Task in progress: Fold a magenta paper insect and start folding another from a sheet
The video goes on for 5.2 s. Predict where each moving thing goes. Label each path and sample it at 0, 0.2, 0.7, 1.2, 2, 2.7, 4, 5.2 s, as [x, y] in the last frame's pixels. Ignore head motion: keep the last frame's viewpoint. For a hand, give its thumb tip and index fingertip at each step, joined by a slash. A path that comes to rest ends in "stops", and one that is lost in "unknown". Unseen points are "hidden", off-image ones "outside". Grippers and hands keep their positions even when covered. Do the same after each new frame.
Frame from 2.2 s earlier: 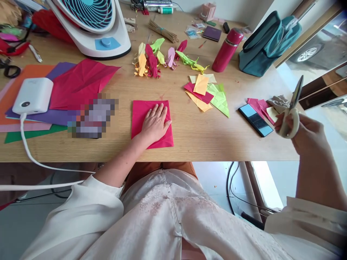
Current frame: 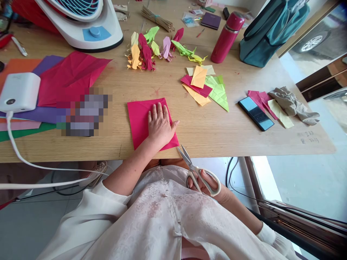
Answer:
square magenta paper sheet: [152, 124] [152, 124] [152, 124] hidden hidden [153, 127] [159, 130] [158, 129]

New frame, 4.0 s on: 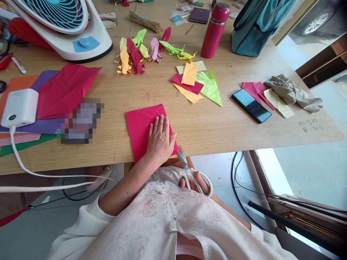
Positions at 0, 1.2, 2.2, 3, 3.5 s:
white-handled scissors: [190, 173] [187, 172] [187, 163] [191, 164] [191, 165]
square magenta paper sheet: [151, 132] [147, 131] [149, 125] stops
left hand: [174, 134]/[167, 119] [166, 164]/[175, 161] [173, 136]/[172, 139] [175, 138]/[175, 137] [175, 138]/[174, 137]
right hand: [198, 170]/[184, 189] [193, 172]/[179, 187] [189, 160]/[177, 174] [194, 159]/[182, 174] [195, 159]/[184, 174]

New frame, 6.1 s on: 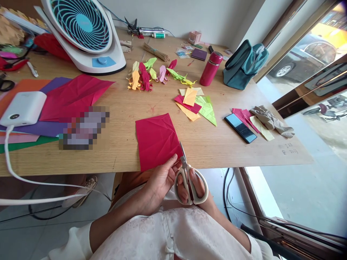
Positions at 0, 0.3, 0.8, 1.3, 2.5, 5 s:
white-handled scissors: [187, 175] [187, 173] [187, 173] [185, 172] [184, 182] hidden
right hand: [192, 168]/[179, 183] [192, 166]/[180, 181] [192, 165]/[179, 179] [191, 166]/[177, 177] [190, 179]/[175, 191] unknown

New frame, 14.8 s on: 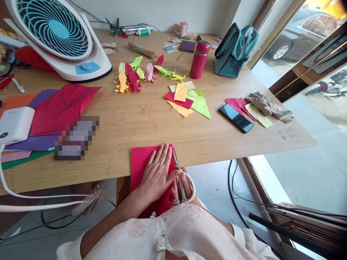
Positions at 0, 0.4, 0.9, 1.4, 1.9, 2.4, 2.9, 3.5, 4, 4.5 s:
white-handled scissors: hidden hidden hidden [179, 177] [180, 178] [204, 173] [206, 152] [217, 93] [227, 97] [229, 95]
square magenta paper sheet: [152, 178] [152, 177] [152, 178] [152, 179] [152, 179] [154, 176] [142, 144] [141, 137] [139, 138] [139, 139]
left hand: [179, 170]/[171, 148] [179, 170]/[172, 148] [179, 170]/[172, 148] [179, 171]/[172, 149] [178, 171]/[173, 149] [175, 163]/[171, 144] [160, 133]/[154, 118] [157, 126]/[154, 115] [145, 118]/[147, 116] [136, 115]/[139, 113]

